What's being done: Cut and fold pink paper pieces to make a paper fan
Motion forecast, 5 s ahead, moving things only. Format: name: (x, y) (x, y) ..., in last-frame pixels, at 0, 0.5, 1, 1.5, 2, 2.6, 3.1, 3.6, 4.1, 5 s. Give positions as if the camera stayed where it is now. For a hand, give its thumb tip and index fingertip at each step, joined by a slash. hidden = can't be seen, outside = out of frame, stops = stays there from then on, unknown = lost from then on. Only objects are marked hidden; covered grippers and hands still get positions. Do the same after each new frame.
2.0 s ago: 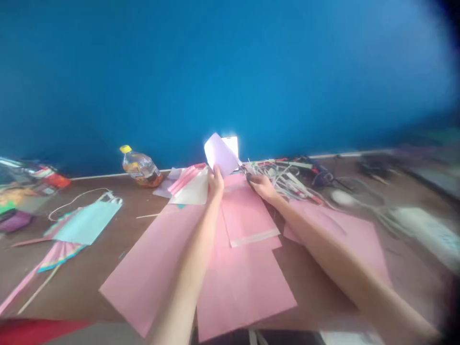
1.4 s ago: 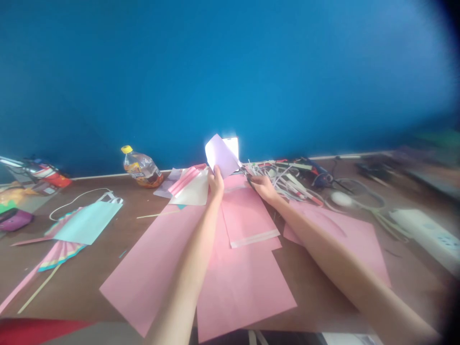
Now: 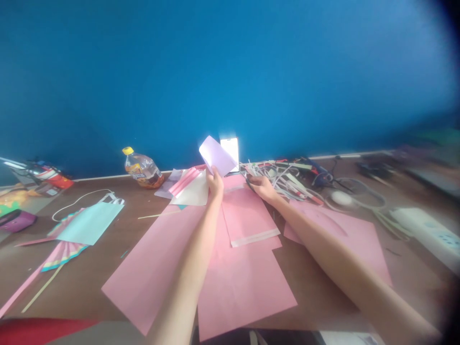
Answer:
lilac paper sheet: (216, 156) (217, 155) (217, 156) (217, 156) (219, 156) (226, 157) (227, 156) (227, 156) (232, 157) (236, 158)
left hand: (213, 166)/(212, 162) (212, 166)/(212, 162) (212, 166)/(212, 162) (212, 166)/(212, 162) (214, 166)/(214, 162) (220, 166)/(221, 163) (220, 166)/(222, 163) (219, 166)/(221, 164) (225, 166)/(225, 164) (228, 167)/(227, 167)

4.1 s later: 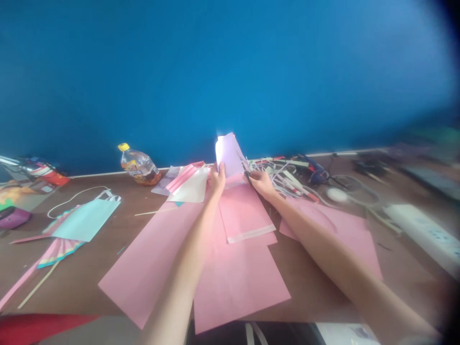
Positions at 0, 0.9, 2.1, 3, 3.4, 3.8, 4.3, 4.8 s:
lilac paper sheet: (229, 154) (234, 156) (229, 163) (233, 164) (236, 165) (235, 165) (232, 165) (236, 167)

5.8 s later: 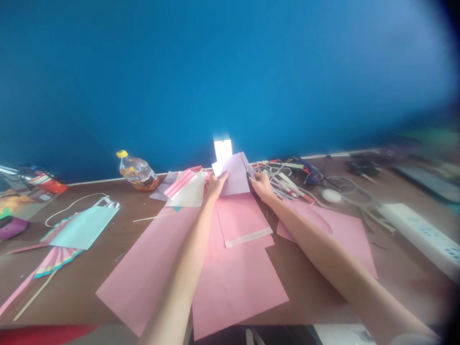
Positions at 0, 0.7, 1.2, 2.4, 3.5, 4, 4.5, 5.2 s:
lilac paper sheet: (233, 173) (213, 165) (215, 164) (217, 164) (217, 165) (219, 166) (227, 169) (227, 171)
left hand: (226, 172)/(221, 171) (206, 168)/(206, 167) (208, 167)/(208, 165) (210, 167)/(210, 164) (209, 166)/(208, 164) (211, 166)/(211, 166) (218, 166)/(216, 167) (217, 166)/(215, 167)

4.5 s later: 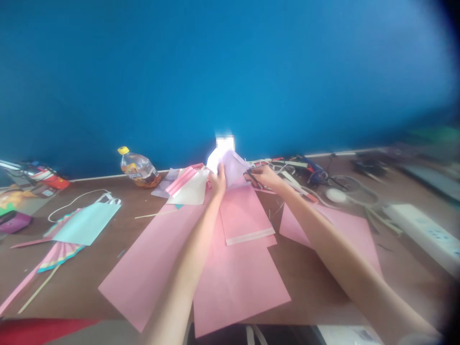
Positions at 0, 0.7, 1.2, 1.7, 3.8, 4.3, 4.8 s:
lilac paper sheet: (229, 168) (229, 169) (230, 169) (232, 167) (187, 158) (188, 163) (188, 163)
black-handled scissors: (248, 172) (248, 172) (248, 170) (249, 168) (260, 154) (255, 164) (251, 172)
left hand: (220, 165)/(218, 166) (220, 165)/(217, 166) (222, 165)/(218, 165) (228, 166)/(224, 166) (191, 153)/(205, 156) unknown
right hand: (245, 176)/(254, 183) (246, 176)/(258, 183) (246, 176)/(254, 183) (250, 173)/(255, 180) (257, 159)/(258, 166) (258, 174)/(259, 170) (254, 179)/(254, 172)

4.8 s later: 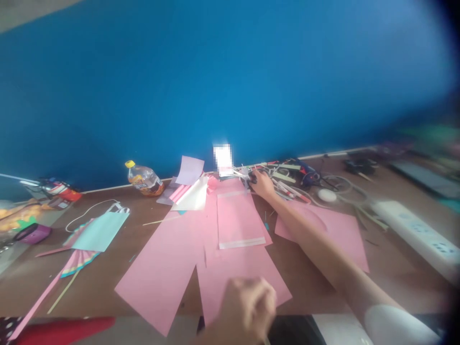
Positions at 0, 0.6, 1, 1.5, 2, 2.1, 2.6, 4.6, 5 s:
black-handled scissors: (249, 176) (252, 168) (245, 170) (245, 180) (245, 189) (246, 194) stops
narrow lilac paper strip: (244, 176) (245, 175) (239, 174) (234, 182) (234, 182) (234, 183) (234, 184) (231, 184) (230, 182)
left hand: (261, 276)/(264, 294) (240, 183)/(244, 186) (238, 177)/(240, 175) (227, 180)/(227, 180) (229, 186)/(226, 178) stops
right hand: (251, 183)/(252, 176) (252, 177)/(252, 174) (244, 178)/(247, 175) (242, 183)/(245, 187) (245, 196)/(252, 203) (246, 198)/(254, 204) (246, 201)/(254, 207) stops

